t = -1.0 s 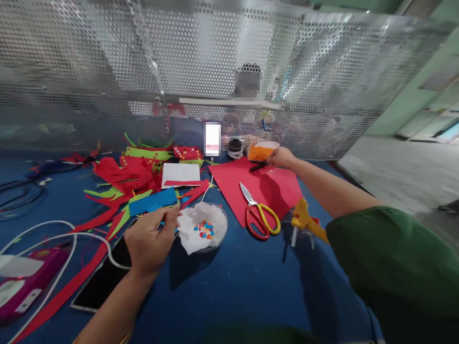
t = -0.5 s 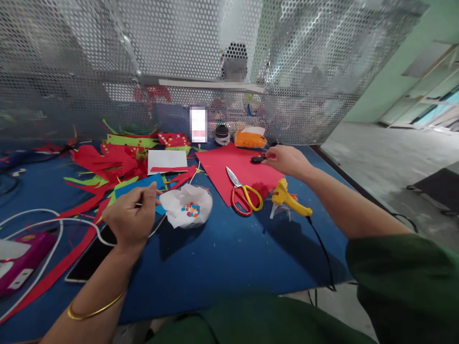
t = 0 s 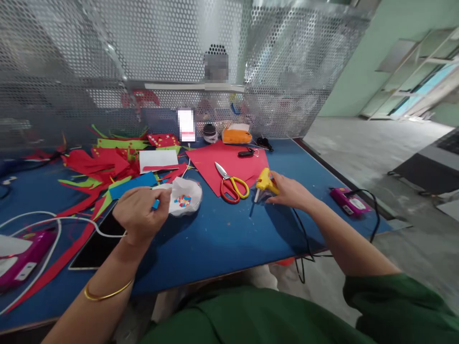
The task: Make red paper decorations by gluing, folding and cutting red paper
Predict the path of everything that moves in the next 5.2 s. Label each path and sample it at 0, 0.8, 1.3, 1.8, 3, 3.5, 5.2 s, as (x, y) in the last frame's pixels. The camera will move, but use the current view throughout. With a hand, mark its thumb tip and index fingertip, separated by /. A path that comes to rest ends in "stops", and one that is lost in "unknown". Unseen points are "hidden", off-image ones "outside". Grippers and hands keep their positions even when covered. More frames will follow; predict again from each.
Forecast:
red paper sheet: (226, 165) (226, 165) (226, 165) (226, 165) (224, 165) (211, 229) (234, 271)
red and yellow scissors: (231, 183) (231, 183) (231, 183) (249, 161) hidden (254, 164) (254, 164)
yellow hot glue gun: (267, 183) (280, 185) stops
left hand: (168, 189)/(166, 197) (218, 189)/(217, 190) (203, 169)/(202, 163) (198, 175)/(198, 170) (179, 211)/(185, 197) (202, 238)/(185, 203) (185, 327)/(204, 293)
right hand: (267, 200)/(267, 174) (247, 190)/(247, 178) (232, 187)/(233, 180) (253, 168)/(253, 162) (236, 148)/(238, 154) (267, 272)/(242, 257) (279, 239)/(264, 233)

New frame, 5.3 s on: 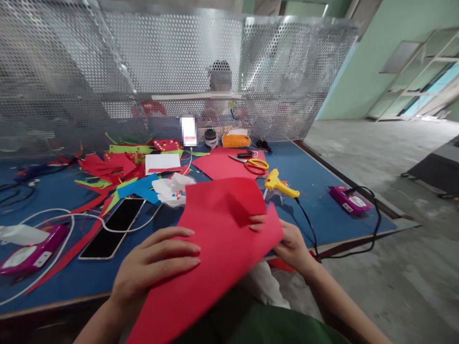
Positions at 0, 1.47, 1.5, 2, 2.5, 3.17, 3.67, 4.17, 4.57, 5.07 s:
red paper sheet: (215, 239) (228, 247) (227, 250) (213, 230) (217, 227) (212, 226) (221, 232) (215, 226) (213, 228) (213, 234)
left hand: (179, 270)/(195, 263) (214, 278)/(224, 251) (214, 278)/(224, 251) (192, 231)/(192, 232) (188, 231)/(179, 243) (181, 228)/(176, 239) (181, 228)/(176, 240) (182, 225)/(185, 226) (182, 231)/(198, 215) (178, 239)/(195, 222)
right hand: (265, 234)/(252, 232) (271, 230)/(262, 230) (271, 230)/(262, 230) (239, 209)/(241, 217) (240, 207)/(243, 211) (238, 207)/(245, 203) unknown

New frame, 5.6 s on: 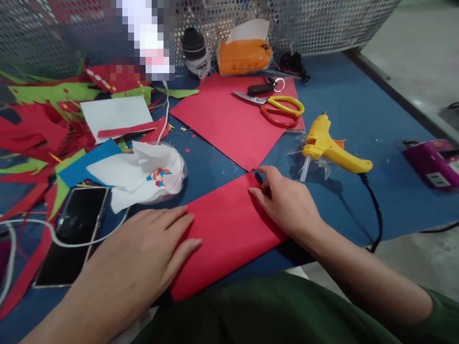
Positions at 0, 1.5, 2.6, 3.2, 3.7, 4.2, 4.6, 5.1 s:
red paper sheet: (224, 232) (240, 231) (240, 230) (232, 242) (241, 233) (233, 237) (233, 233) (236, 233)
left hand: (197, 237)/(193, 222) (252, 223)/(249, 181) (257, 231)/(255, 182) (255, 216)/(257, 189) (260, 235)/(256, 190) (251, 222)/(256, 189) stops
right hand: (255, 189)/(258, 173) (273, 207)/(263, 200) (271, 205)/(262, 199) (271, 209)/(262, 203) (301, 221)/(292, 198) (276, 281)/(265, 228) (258, 301)/(252, 244) (227, 326)/(219, 267)

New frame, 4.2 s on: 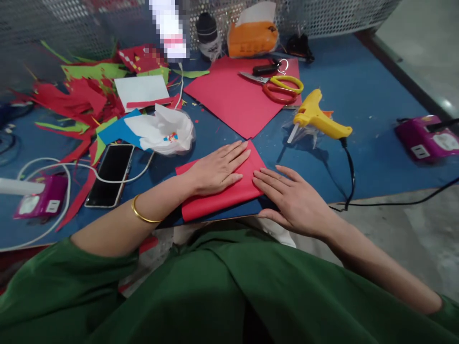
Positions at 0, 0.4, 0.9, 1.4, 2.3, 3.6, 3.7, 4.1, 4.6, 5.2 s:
red paper sheet: (226, 186) (227, 185) (229, 183) (228, 185) (226, 188) (228, 186) (222, 180) (225, 184) (223, 187) (218, 191)
right hand: (254, 213)/(252, 180) (240, 230)/(240, 192) (215, 242)/(213, 204) (202, 255)/(195, 214) (246, 227)/(250, 195) (237, 237)/(232, 202) (238, 236)/(234, 203) (240, 234)/(234, 203) (241, 229)/(234, 201) (226, 222)/(230, 197)

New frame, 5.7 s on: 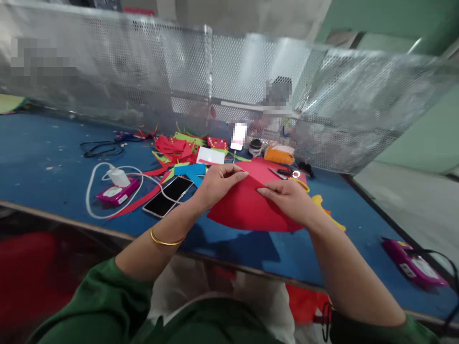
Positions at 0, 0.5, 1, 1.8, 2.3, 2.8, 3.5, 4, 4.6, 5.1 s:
red paper sheet: (251, 203) (247, 205) (235, 199) (246, 208) (255, 174) (253, 185) (249, 170) (236, 191) (230, 200) (228, 199)
left hand: (248, 174)/(244, 181) (238, 165)/(236, 174) (225, 156)/(224, 164) (235, 164)/(233, 173) (233, 155)/(240, 167) (240, 181)/(242, 178) (222, 166)/(221, 161) (224, 179)/(223, 175) (213, 193)/(211, 186) (209, 191)/(206, 184)
right hand: (257, 189)/(270, 203) (252, 183)/(266, 194) (297, 176)/(295, 185) (252, 184)/(254, 192) (276, 165)/(272, 168) (283, 165)/(284, 165) (266, 181)/(259, 175) (258, 195)/(250, 184) (265, 178)/(258, 181) (258, 185)/(254, 180)

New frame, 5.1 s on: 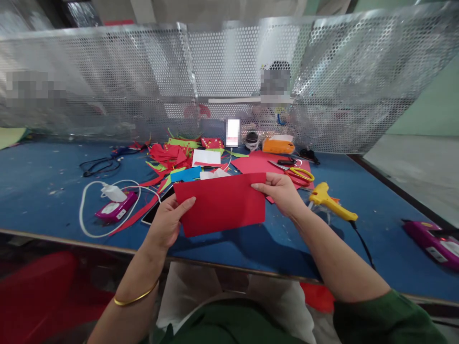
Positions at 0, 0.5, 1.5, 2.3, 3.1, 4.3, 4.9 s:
red paper sheet: (221, 204) (223, 210) (232, 222) (256, 233) (256, 222) (256, 222) (257, 226)
left hand: (199, 198)/(197, 191) (201, 196)/(197, 191) (211, 212)/(212, 203) (239, 254)/(243, 247) (240, 242)/(239, 243) (237, 237)/(236, 241) (237, 241)/(240, 243)
right hand: (250, 185)/(247, 180) (249, 185)/(248, 185) (272, 229)/(253, 223) (291, 253)/(280, 246) (297, 245)/(294, 245) (298, 244)/(299, 240) (300, 250)/(294, 245)

